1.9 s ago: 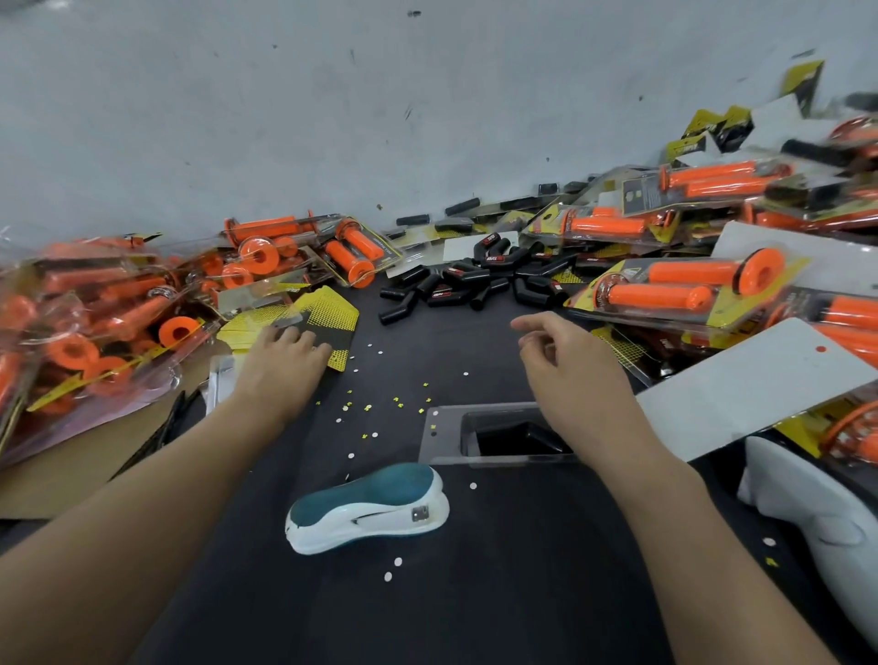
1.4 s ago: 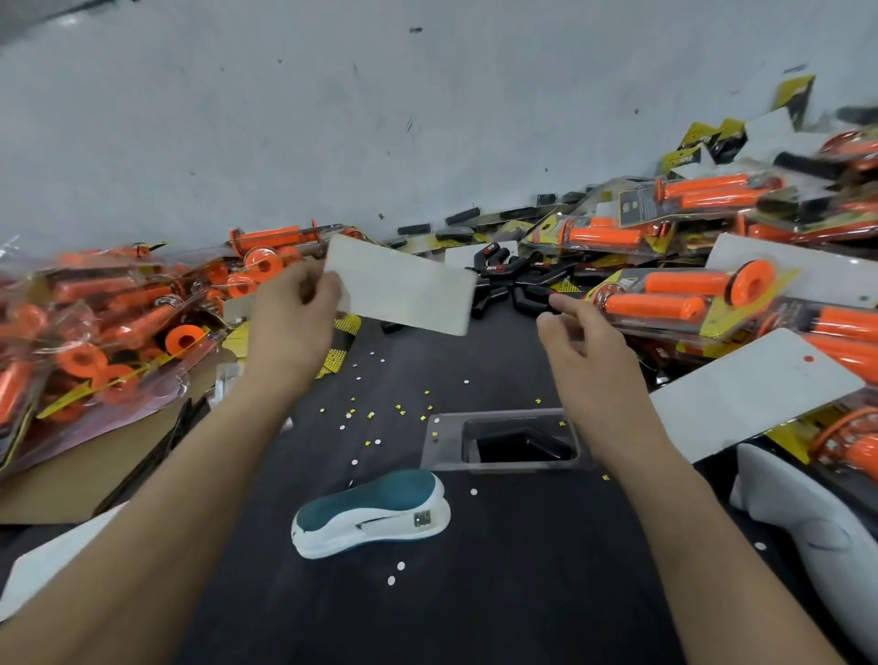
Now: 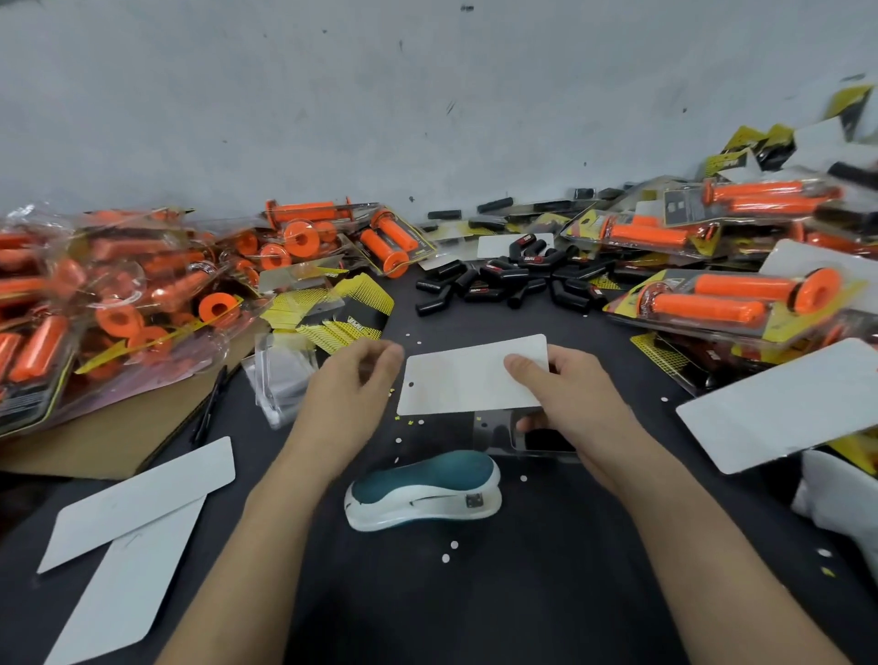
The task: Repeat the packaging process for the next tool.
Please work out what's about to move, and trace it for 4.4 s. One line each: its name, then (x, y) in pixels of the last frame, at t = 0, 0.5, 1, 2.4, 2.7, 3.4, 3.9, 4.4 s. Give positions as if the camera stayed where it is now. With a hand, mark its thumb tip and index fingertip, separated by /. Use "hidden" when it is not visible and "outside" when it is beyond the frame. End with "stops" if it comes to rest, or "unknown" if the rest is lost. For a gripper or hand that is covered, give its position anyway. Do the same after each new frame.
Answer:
yellow-and-black backing card with white back: (473, 376) (424, 398) (437, 409) (511, 419) (537, 422) (554, 361) (583, 436) (589, 505)
clear plastic blister shell: (528, 436) (528, 436) (527, 427) (600, 423) (548, 423) (548, 360) (579, 418) (585, 487)
black angled spark plug cap: (549, 440) (549, 440) (549, 440) (596, 430) (593, 428) (583, 422) (574, 416) (584, 473)
left hand: (393, 344)/(400, 350) (368, 385)/(387, 389) (378, 380)/(389, 392) (431, 387)/(428, 424) (454, 392)/(447, 431) (479, 354)/(472, 358) (476, 418)/(486, 423) (463, 374)/(474, 388)
right hand: (511, 352)/(495, 366) (556, 365)/(538, 354) (560, 393)/(544, 390) (620, 400)/(623, 378) (597, 416)/(602, 385) (616, 363)/(618, 329) (615, 397)/(592, 385) (614, 451)/(609, 421)

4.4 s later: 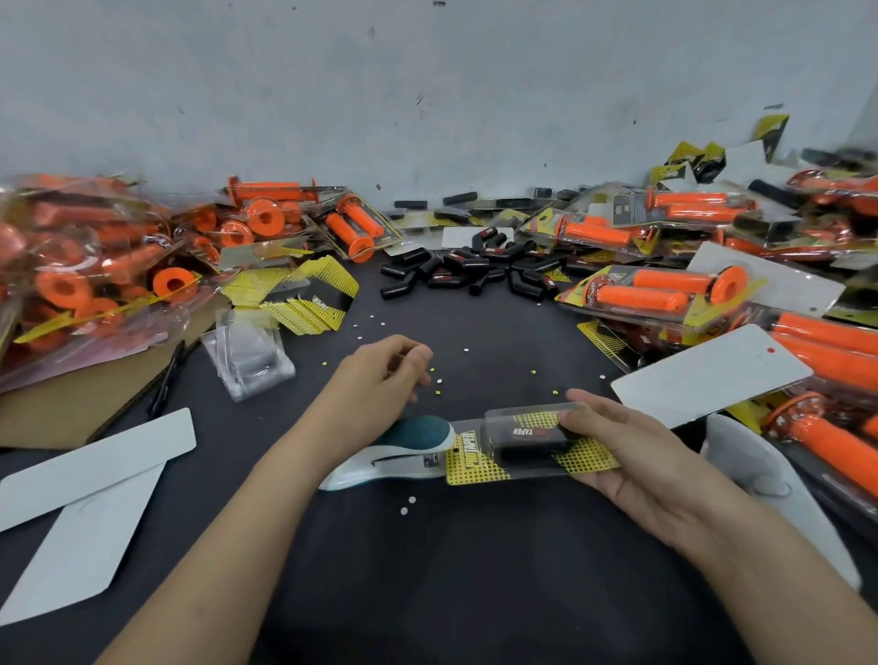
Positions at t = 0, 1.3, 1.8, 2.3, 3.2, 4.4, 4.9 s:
yellow-and-black backing card with white back: (530, 452) (496, 470) (496, 470) (496, 470) (520, 382) outside hidden
clear plastic blister shell: (527, 439) (531, 452) (531, 452) (532, 419) (533, 365) outside hidden
black angled spark plug cap: (530, 439) (507, 450) hidden hidden (527, 386) hidden hidden
teal and white stapler: (391, 454) (410, 455) (414, 472) (409, 454) (392, 452) stops
left hand: (424, 346)/(434, 360) (432, 382)/(436, 400) unknown
right hand: (555, 416)/(553, 392) (543, 366)/(545, 350) (365, 370)/(367, 405) (436, 349)/(415, 331) (541, 396)/(528, 342) outside/(876, 267) unknown

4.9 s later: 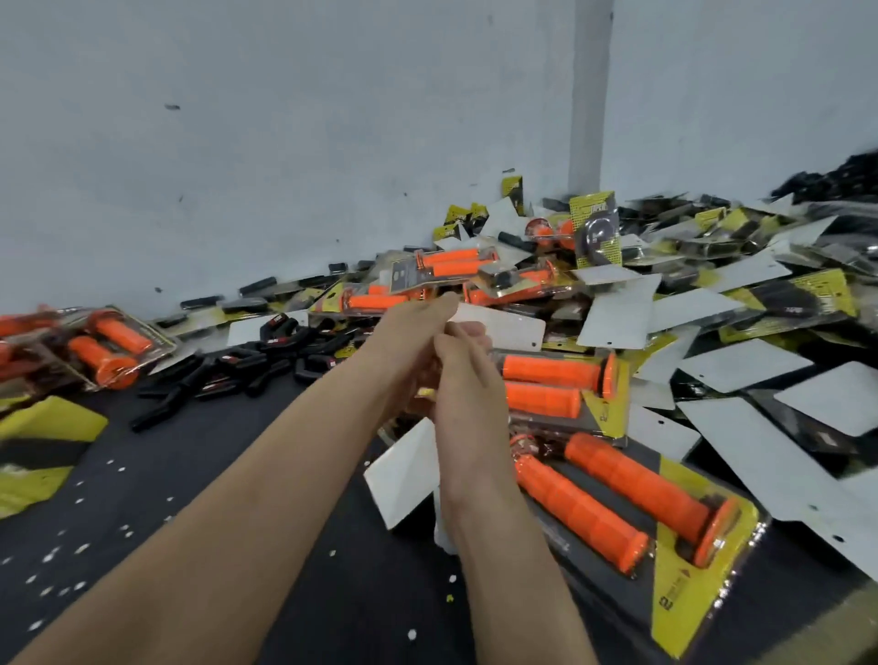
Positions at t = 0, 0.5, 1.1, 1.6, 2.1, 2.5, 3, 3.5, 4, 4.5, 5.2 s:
clear plastic blister shell: outside outside outside outside outside (80, 512) (212, 551) (245, 540) (245, 540) (245, 540) (299, 521)
black angled spark plug cap: (162, 411) (162, 411) (162, 411) (162, 411) (162, 411) (162, 411) (161, 405) (145, 400) (192, 462) (179, 457) (294, 524)
left hand: (456, 301)/(474, 326) (75, 453)/(100, 471) outside outside outside (116, 491)/(149, 443) (148, 429)/(142, 407) (115, 394)/(150, 399) (120, 484)/(142, 470) (164, 456)/(181, 441) (249, 526)/(241, 514)

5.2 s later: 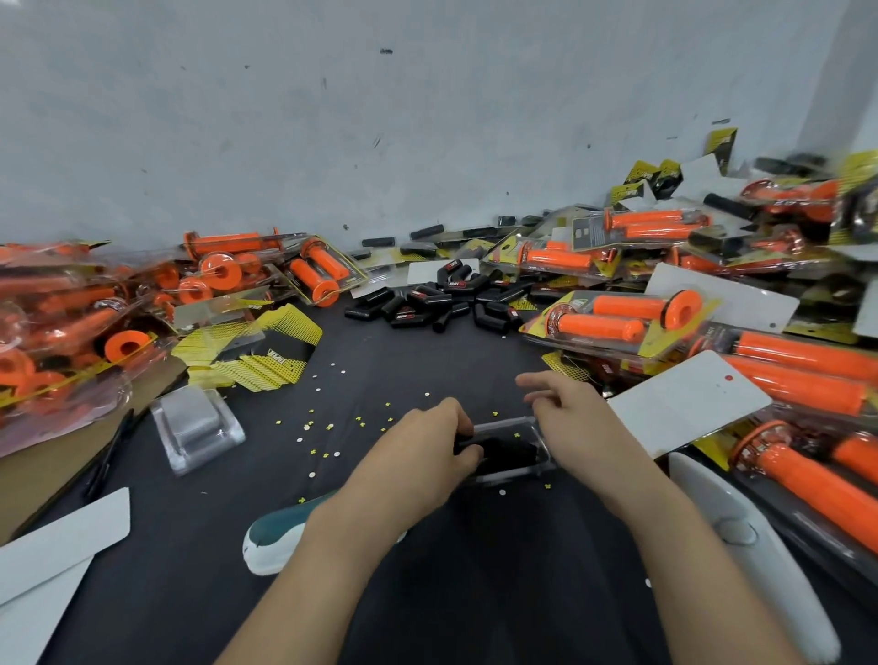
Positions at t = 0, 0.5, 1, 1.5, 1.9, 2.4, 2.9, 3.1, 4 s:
clear plastic blister shell: (505, 450) (466, 458) (466, 458) (466, 458) (466, 458) (466, 458) (466, 458) (466, 458) (461, 442)
black angled spark plug cap: (499, 451) (481, 459) stops
yellow-and-black backing card with white back: hidden (263, 340) (263, 340) (273, 333) (409, 360) (392, 391) (400, 382) (373, 402) (370, 434)
left hand: (480, 442)/(470, 430) (417, 389)/(411, 389) (275, 374)/(282, 357) (281, 334)/(292, 323) (343, 360)/(367, 373) (317, 421)/(337, 435) (325, 375)/(346, 392) (305, 391)/(329, 402) (305, 397)/(312, 383)
right hand: (543, 392)/(513, 372) (525, 365)/(503, 349) (501, 357)/(481, 343) (491, 357)/(472, 340) (472, 351)/(473, 322) (453, 381)/(446, 352) (463, 382)/(457, 360) (469, 372)/(466, 350) (466, 422)/(463, 403)

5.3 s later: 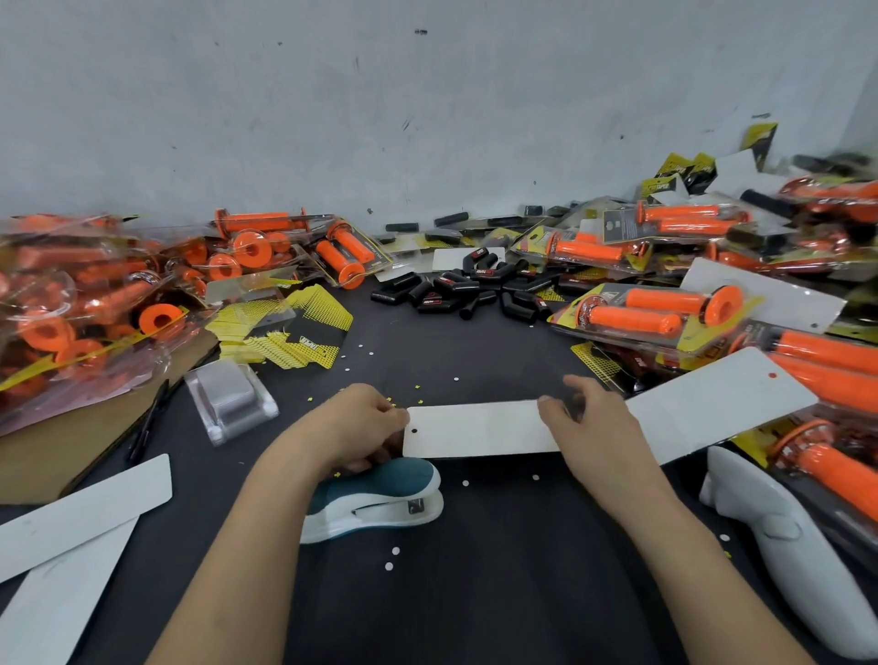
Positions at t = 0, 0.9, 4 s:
clear plastic blister shell: (494, 429) (520, 387) (457, 494)
black angled spark plug cap: hidden (522, 389) (466, 503)
yellow-and-black backing card with white back: (481, 429) (517, 400) (442, 515)
left hand: (403, 411)/(395, 447) (422, 380)/(432, 381) (404, 374)/(428, 403)
right hand: (545, 395)/(558, 368) (583, 344)/(542, 369) (447, 426)/(435, 405)

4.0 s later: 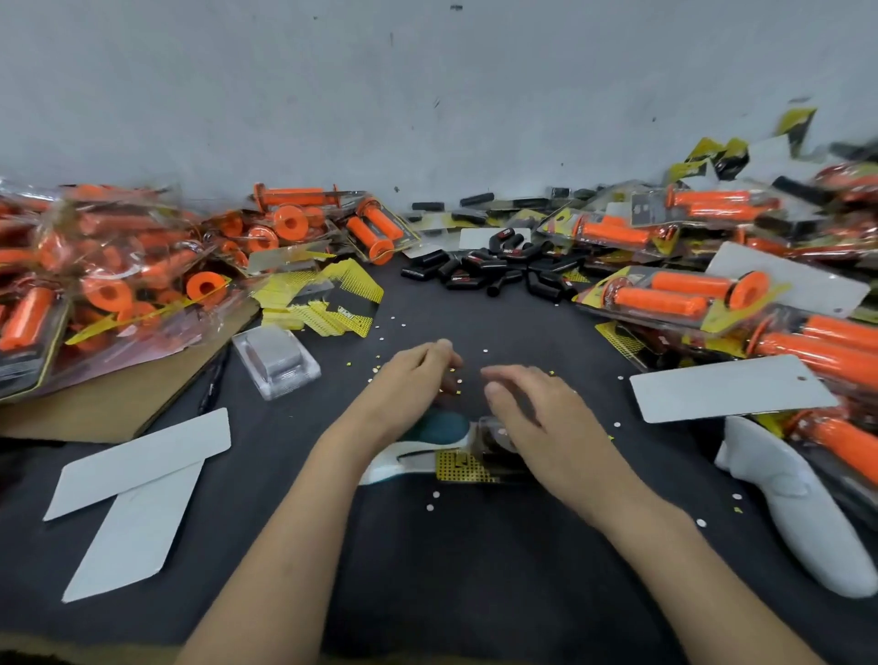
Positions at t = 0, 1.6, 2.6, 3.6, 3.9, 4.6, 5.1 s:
clear plastic blister shell: (494, 446) (619, 324) hidden hidden hidden hidden hidden
black angled spark plug cap: (502, 454) (629, 330) hidden hidden hidden hidden hidden
yellow-and-black backing card with white back: (480, 463) (618, 318) hidden hidden hidden hidden hidden
clear plastic blister shell: (276, 359) (276, 359) (276, 359) (276, 359) (290, 370) (489, 310) (516, 402)
left hand: (446, 339)/(466, 367) (536, 335)/(548, 337) (662, 237)/(664, 245) (281, 336)/(291, 341) (293, 326)/(300, 326) (477, 331)/(486, 315) (448, 304)/(450, 303)
right hand: (487, 385)/(475, 367) (725, 281)/(677, 280) (656, 290)/(628, 295) (491, 338)/(480, 328) (494, 338)/(483, 327) (507, 315)/(494, 307) (552, 371)/(516, 367)

